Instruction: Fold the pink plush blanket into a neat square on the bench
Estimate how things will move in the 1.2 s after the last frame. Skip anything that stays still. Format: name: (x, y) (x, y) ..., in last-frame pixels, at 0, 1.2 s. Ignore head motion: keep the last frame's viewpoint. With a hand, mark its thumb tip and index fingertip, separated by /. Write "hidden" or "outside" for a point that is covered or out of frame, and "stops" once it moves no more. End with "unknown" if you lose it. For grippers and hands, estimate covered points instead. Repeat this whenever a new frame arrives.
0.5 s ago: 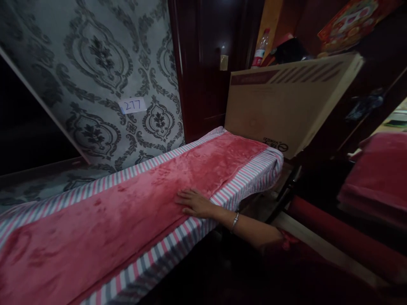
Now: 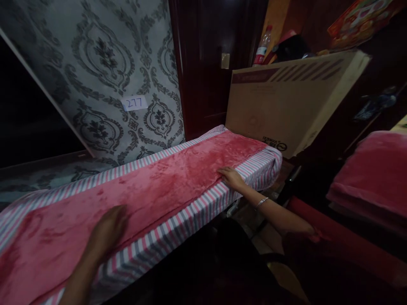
pink plush blanket: (156, 186) (175, 177)
left hand: (124, 213)/(125, 208) (171, 197)/(171, 188)
right hand: (223, 177)/(216, 171) (243, 161)/(238, 157)

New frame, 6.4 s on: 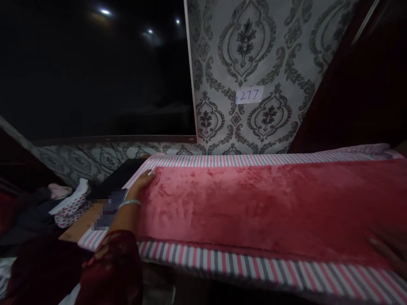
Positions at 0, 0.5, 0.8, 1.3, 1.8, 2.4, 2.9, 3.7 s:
pink plush blanket: (280, 208) (290, 200) (295, 205) (302, 211) (295, 209) (291, 204) (270, 201) (257, 195)
left hand: (156, 173)/(155, 174) (151, 188)/(147, 188) (147, 201)/(140, 209) (182, 219)/(181, 210) (213, 236)/(215, 234) (241, 231)/(233, 209) (238, 228)/(233, 207) (244, 233)/(238, 225)

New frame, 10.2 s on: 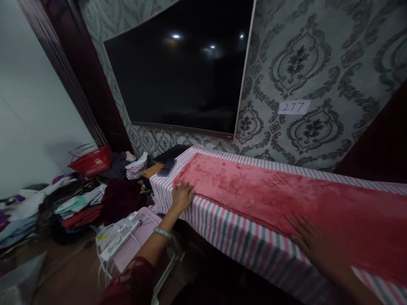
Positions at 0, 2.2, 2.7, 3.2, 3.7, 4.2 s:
pink plush blanket: (293, 203) (354, 215) (353, 215) (354, 213) (355, 214) (361, 217)
left hand: (193, 190)/(194, 186) (247, 201)/(252, 200) (275, 212)/(280, 212) (229, 197)/(224, 182) (226, 199)/(229, 184) (228, 182)/(225, 178)
right hand: (290, 232)/(285, 216) (258, 174)/(260, 168) (278, 181)/(278, 170) (275, 181)/(278, 171) (285, 182)/(286, 167) (281, 188)/(286, 177)

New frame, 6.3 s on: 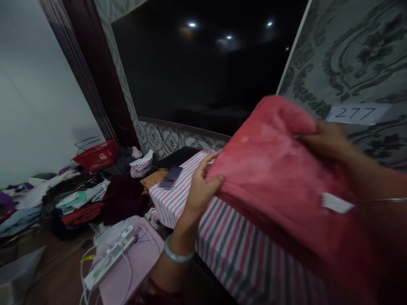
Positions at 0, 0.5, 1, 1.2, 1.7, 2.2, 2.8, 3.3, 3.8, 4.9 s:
pink plush blanket: (305, 195) (282, 219) (299, 233) (312, 240) (326, 229) (348, 241) (350, 243) (291, 226) (295, 219) (308, 222)
left hand: (225, 178)/(220, 156) (193, 188)/(191, 181) (193, 187)/(189, 182) (220, 203)/(218, 190) (235, 213)/(244, 207) (242, 222)/(249, 218) (247, 200)/(252, 192) (258, 198)/(255, 186) (262, 194)/(256, 182) (289, 200)/(281, 187)

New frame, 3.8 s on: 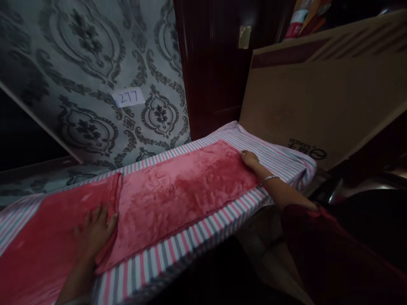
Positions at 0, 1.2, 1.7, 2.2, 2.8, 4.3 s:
pink plush blanket: (146, 208) (154, 201) (160, 202) (167, 198) (168, 200) (147, 201)
left hand: (113, 214)/(107, 205) (138, 196)/(133, 188) (140, 190)/(137, 187) (152, 174)/(149, 168) (153, 174)/(149, 169) (175, 202)/(173, 189)
right hand: (241, 153)/(241, 153) (249, 165)/(250, 165) (238, 151)/(239, 154) (219, 141)/(223, 142) (221, 142)/(224, 145) (254, 164)/(254, 163)

